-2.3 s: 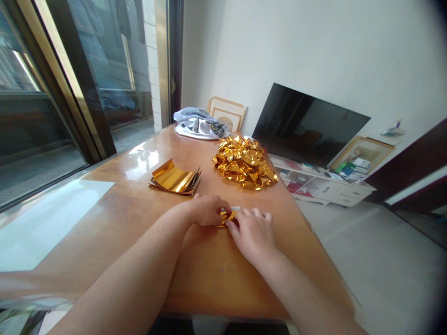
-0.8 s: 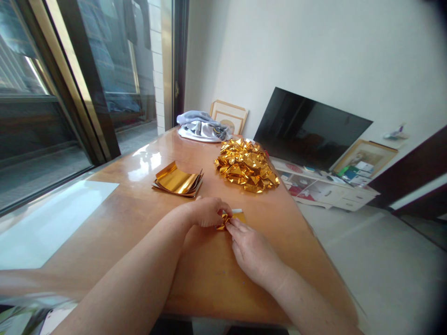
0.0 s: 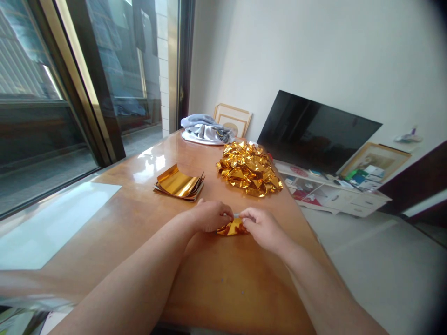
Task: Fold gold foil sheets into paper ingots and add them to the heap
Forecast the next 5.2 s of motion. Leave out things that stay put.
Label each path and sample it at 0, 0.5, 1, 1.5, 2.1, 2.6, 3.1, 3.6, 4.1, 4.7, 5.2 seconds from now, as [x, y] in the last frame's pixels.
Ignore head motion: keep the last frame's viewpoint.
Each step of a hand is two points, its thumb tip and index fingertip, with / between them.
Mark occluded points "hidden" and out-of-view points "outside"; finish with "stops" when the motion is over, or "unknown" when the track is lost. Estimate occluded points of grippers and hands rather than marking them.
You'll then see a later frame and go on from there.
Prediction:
folded gold foil sheet: [234, 225] [225, 226] [224, 228] [224, 228] [226, 229] [231, 227] [234, 226] [234, 226] [224, 227] [220, 224] [221, 225]
left hand: [231, 219]/[231, 222] [223, 224]/[231, 224] [222, 221]/[232, 224] [222, 228]/[230, 227] [220, 227]/[229, 228] [223, 232]/[231, 221] [223, 231]/[231, 220] [222, 232]/[230, 221] [216, 229]/[223, 219] [209, 219]/[211, 215] [214, 226]/[216, 217]
right hand: [244, 221]/[238, 222] [233, 224]/[235, 227] [232, 225]/[235, 227] [227, 230]/[232, 229] [219, 235]/[230, 229] [240, 234]/[230, 230] [243, 246]/[237, 236] [253, 226]/[243, 222] [236, 227]/[232, 225] [232, 225]/[231, 225] [230, 225]/[231, 224]

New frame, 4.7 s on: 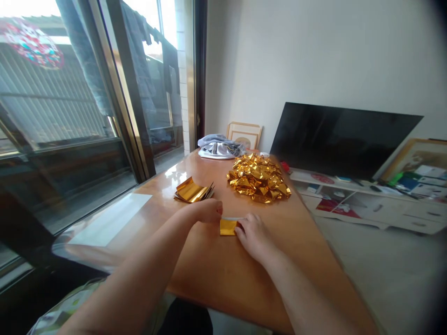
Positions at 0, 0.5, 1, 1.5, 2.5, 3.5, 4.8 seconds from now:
folded gold foil sheet: [228, 227] [228, 227] [228, 228] [237, 219] [239, 226] [238, 215] [241, 222]
left hand: [218, 222]/[220, 219] [222, 228]/[225, 221] [222, 227]/[223, 223] [230, 219]/[229, 215] [232, 224]/[234, 217] [238, 219]/[234, 216] [231, 227]/[235, 232]
right hand: [238, 228]/[238, 228] [236, 227]/[237, 228] [236, 227]/[236, 227] [249, 214]/[249, 203] [253, 217]/[252, 208] [240, 224]/[238, 227] [246, 236]/[240, 236]

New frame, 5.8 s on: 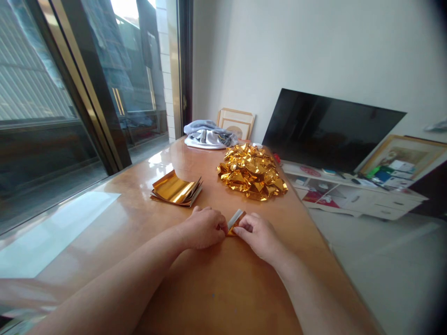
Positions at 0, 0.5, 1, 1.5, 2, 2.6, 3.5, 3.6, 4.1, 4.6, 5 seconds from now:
left hand: [223, 233]/[226, 237] [226, 230]/[222, 236] [228, 231]/[222, 236] [229, 232]/[223, 237] [226, 227]/[221, 237] [228, 226]/[221, 235] [227, 230]/[226, 229] [228, 230]/[231, 226] [227, 231]/[234, 230] stops
right hand: [237, 229]/[243, 234] [238, 228]/[243, 233] [237, 227]/[242, 232] [241, 228]/[243, 232] [240, 229]/[243, 232] [240, 227]/[243, 232] [241, 227]/[243, 231] [241, 227]/[242, 231] [243, 227]/[243, 228] [248, 239]/[239, 237] [252, 246]/[244, 239]

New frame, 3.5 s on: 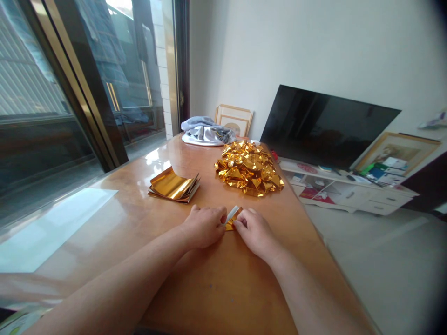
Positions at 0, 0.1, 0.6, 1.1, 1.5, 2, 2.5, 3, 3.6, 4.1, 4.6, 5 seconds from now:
folded gold foil sheet: [231, 221] [232, 220] [233, 220] [237, 218] [238, 220] [236, 220] [236, 219] [236, 219] [235, 218] [239, 218] [236, 219] [241, 226]
left hand: [225, 225]/[223, 225] [226, 225]/[228, 221] [224, 226]/[231, 225] [225, 228]/[232, 226] [225, 226]/[233, 226] [225, 227]/[232, 227] [224, 227]/[233, 226] [224, 227]/[234, 226] [225, 224]/[234, 225] [230, 223]/[233, 222] [226, 222]/[230, 219] [228, 221]/[229, 218]
right hand: [238, 223]/[240, 226] [238, 223]/[239, 226] [240, 222]/[240, 224] [244, 233]/[236, 232] [248, 240]/[241, 234] [252, 233]/[240, 226] [240, 242]/[230, 236] [235, 243]/[227, 235] [234, 245]/[223, 235] [252, 215]/[250, 205] [241, 214]/[236, 210] [248, 218]/[245, 213]

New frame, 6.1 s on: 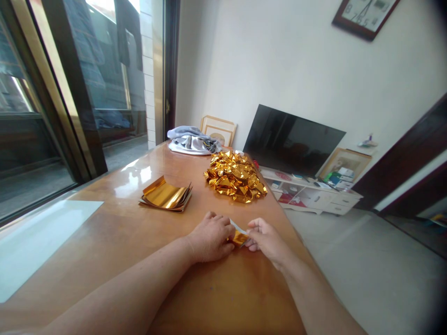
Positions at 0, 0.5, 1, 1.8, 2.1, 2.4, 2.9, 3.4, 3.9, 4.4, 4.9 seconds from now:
left hand: [233, 248]/[231, 242] [235, 241]/[231, 243] [228, 235]/[231, 236] [223, 235]/[231, 231] [223, 236]/[229, 234] [224, 236]/[230, 234] [224, 235]/[229, 234] [226, 234]/[232, 235] [228, 235]/[237, 238] [231, 237]/[234, 244] [231, 236]/[236, 238]
right hand: [248, 232]/[249, 228] [247, 246]/[247, 245] [244, 235]/[250, 244] [244, 237]/[249, 243] [244, 237]/[249, 243] [242, 240]/[245, 244] [242, 235]/[246, 244] stops

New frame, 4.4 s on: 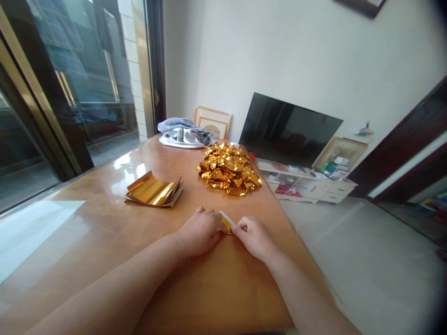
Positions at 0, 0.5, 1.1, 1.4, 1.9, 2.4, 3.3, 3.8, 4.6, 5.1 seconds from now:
left hand: [223, 232]/[226, 238] [223, 230]/[229, 232] [224, 230]/[226, 233] [224, 230]/[227, 231] [225, 230]/[226, 232] [226, 230]/[225, 232] [223, 229]/[227, 232] [222, 228]/[230, 231] [217, 222]/[231, 216] [216, 222]/[229, 216]
right hand: [234, 227]/[240, 233] [234, 227]/[240, 234] [235, 227]/[240, 234] [236, 227]/[241, 234] [240, 227]/[242, 232] [239, 231]/[244, 234] [240, 244]/[232, 237] [235, 245]/[227, 238] [239, 250]/[227, 227] [236, 238]/[226, 231]

